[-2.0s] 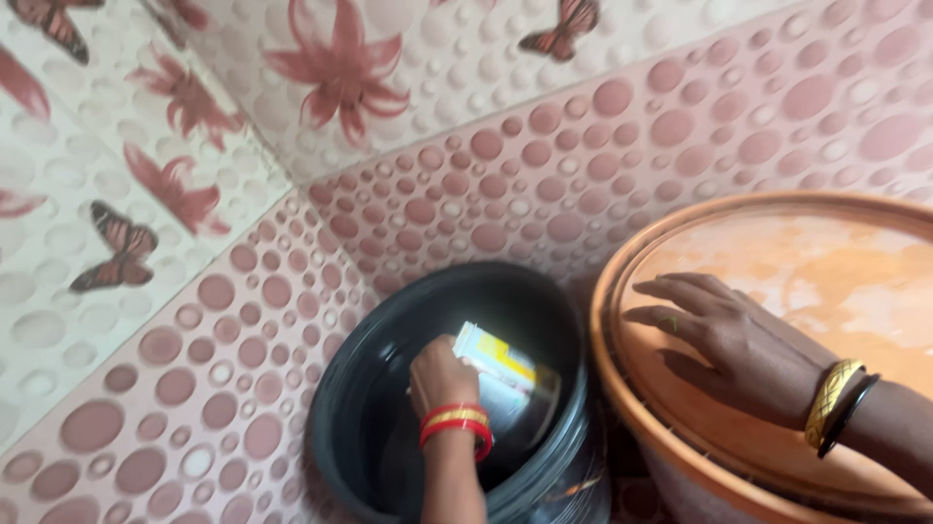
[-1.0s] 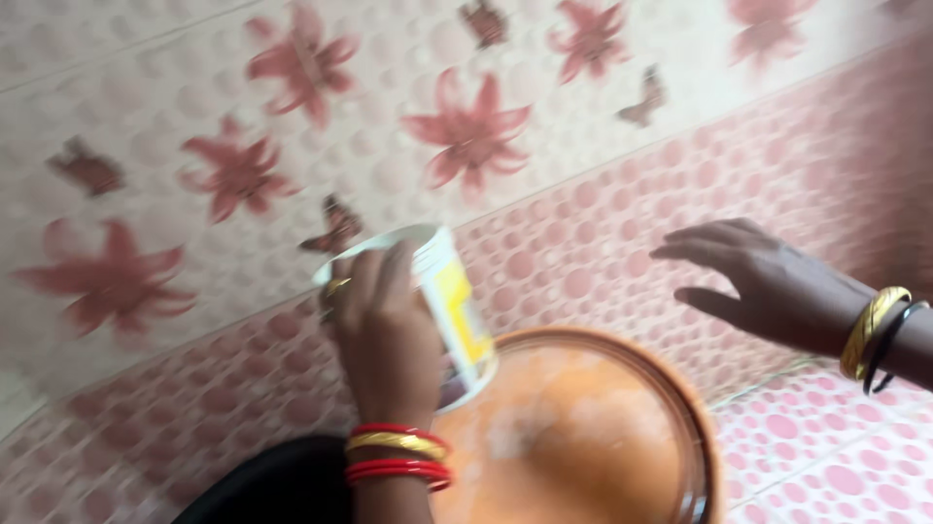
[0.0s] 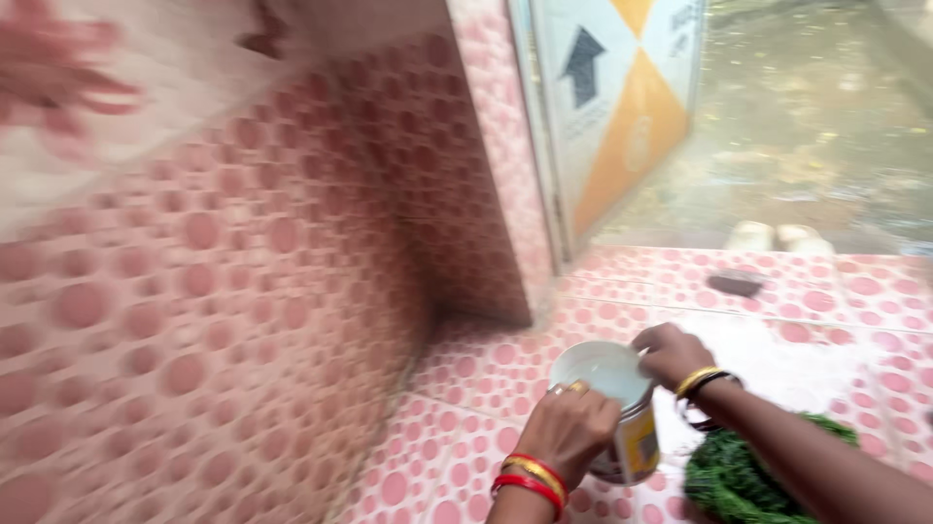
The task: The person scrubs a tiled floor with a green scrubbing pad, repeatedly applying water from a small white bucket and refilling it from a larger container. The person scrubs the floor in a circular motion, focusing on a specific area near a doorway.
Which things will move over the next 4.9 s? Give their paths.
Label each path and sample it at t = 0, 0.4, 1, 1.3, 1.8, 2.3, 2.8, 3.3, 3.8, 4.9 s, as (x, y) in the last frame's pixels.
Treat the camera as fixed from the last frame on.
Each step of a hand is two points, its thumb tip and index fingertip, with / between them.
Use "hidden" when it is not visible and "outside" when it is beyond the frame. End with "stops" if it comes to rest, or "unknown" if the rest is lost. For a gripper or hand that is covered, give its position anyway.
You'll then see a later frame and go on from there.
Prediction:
small white bucket with yellow label: (612, 410) (621, 391) (626, 371) stops
left hand: (599, 429)/(601, 422) (623, 454)/(623, 445) (631, 395)/(640, 405) (749, 352)/(739, 375) (687, 301)/(714, 341) (535, 305)/(585, 320) (559, 343)/(569, 366) (606, 315)/(592, 319) (728, 315)/(723, 317) (723, 299)/(734, 308)
right hand: (647, 365)/(637, 348) (657, 407)/(651, 385) (757, 366)/(707, 381) (761, 356)/(690, 359) (749, 343)/(743, 367) (621, 413)/(606, 404) (554, 378)/(540, 366) (645, 296)/(648, 300) (766, 385)/(728, 359) (748, 324)/(751, 321)

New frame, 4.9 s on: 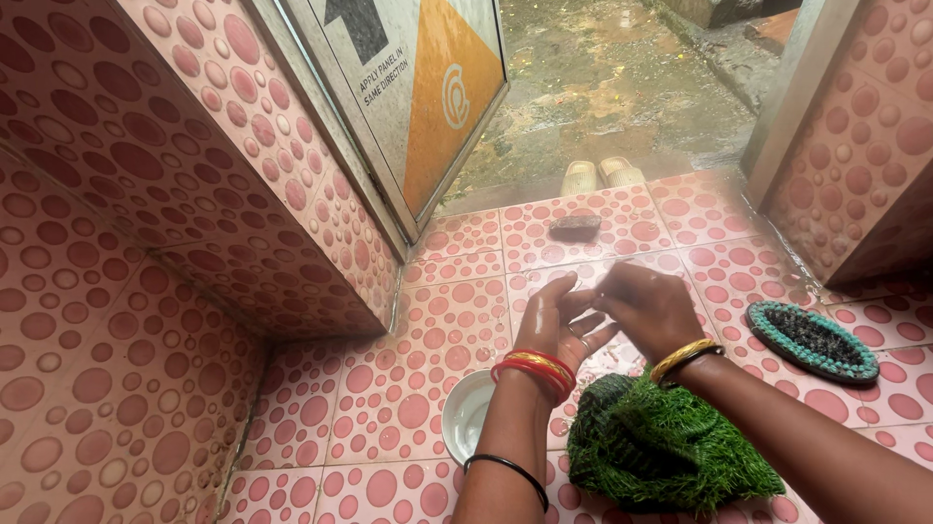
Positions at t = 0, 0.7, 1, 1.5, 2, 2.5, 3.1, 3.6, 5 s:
green shaggy scrubbing cloth: (668, 444) (668, 444) (668, 444) (668, 444) (668, 444) (692, 419) (734, 406) (753, 420) (875, 502)
left hand: (568, 276)/(580, 278) (549, 256)/(575, 269) (545, 260)/(578, 274) (561, 274)/(560, 276) (609, 332)/(592, 332) (657, 437)/(612, 381) (633, 339)/(571, 259) (672, 319)/(670, 309) (694, 227)/(655, 173)
right hand: (599, 300)/(601, 294) (581, 302)/(575, 301) (572, 310)/(570, 309) (598, 250)/(594, 246) (683, 395)/(667, 321) (685, 354)/(666, 327) (734, 255)/(742, 247) (844, 192)/(862, 216) (735, 180)/(736, 157)

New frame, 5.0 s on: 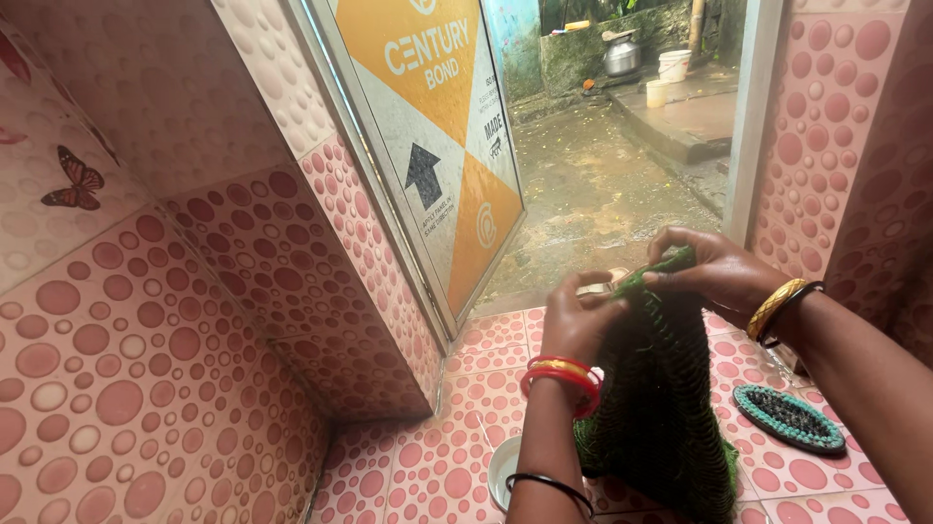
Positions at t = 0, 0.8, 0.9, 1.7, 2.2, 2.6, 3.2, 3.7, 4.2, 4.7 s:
green shaggy scrubbing cloth: (656, 386) (675, 380) (671, 382) (665, 357) (654, 247) (672, 229) (561, 245) (474, 262) (468, 300) (477, 354)
left hand: (628, 304)/(609, 275) (626, 285)/(601, 269) (625, 285)/(598, 275) (599, 251)/(581, 240) (758, 345)/(618, 227) (717, 336)/(603, 263) (510, 286)/(478, 250) (413, 288)/(386, 259) (429, 323)/(375, 303) (449, 346)/(388, 258)
right hand: (650, 279)/(652, 267) (634, 302)/(624, 276) (637, 292)/(627, 271) (602, 266)/(591, 236) (666, 100)/(672, 95) (717, 88)/(730, 84) (702, 74)/(716, 79) (611, 118)/(624, 120) (569, 186)/(576, 185) (486, 324)/(473, 278)

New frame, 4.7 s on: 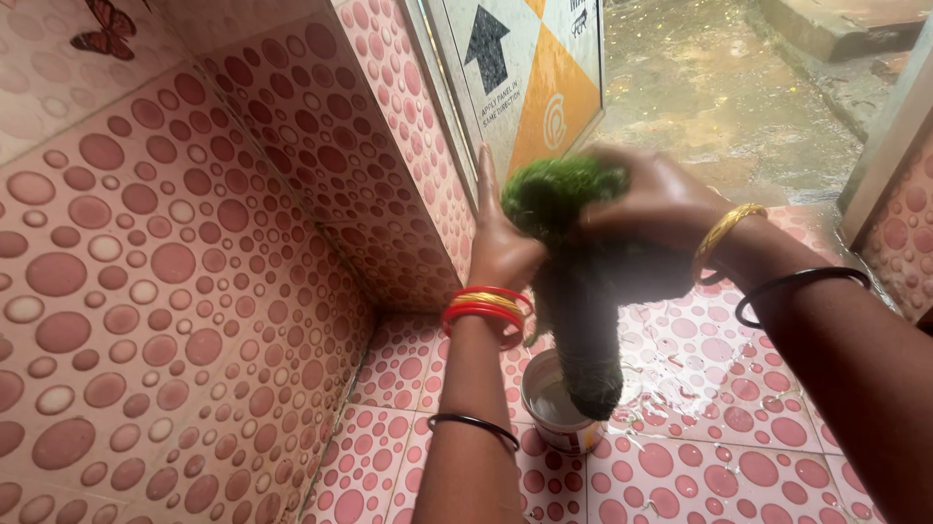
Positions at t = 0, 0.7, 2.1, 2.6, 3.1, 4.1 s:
green shaggy scrubbing cloth: (583, 255) (583, 225) (611, 305) (615, 346) (608, 325) (635, 362)
left hand: (541, 247)/(478, 138) (597, 319)/(565, 254) (559, 364)/(558, 363) (572, 384)/(568, 372) (603, 346)/(577, 338) (602, 389)/(582, 359)
right hand: (589, 224)/(575, 171) (623, 151)/(600, 144) (608, 248)/(600, 250) (600, 306)/(594, 301) (604, 281)/(601, 275) (613, 333)/(617, 292)

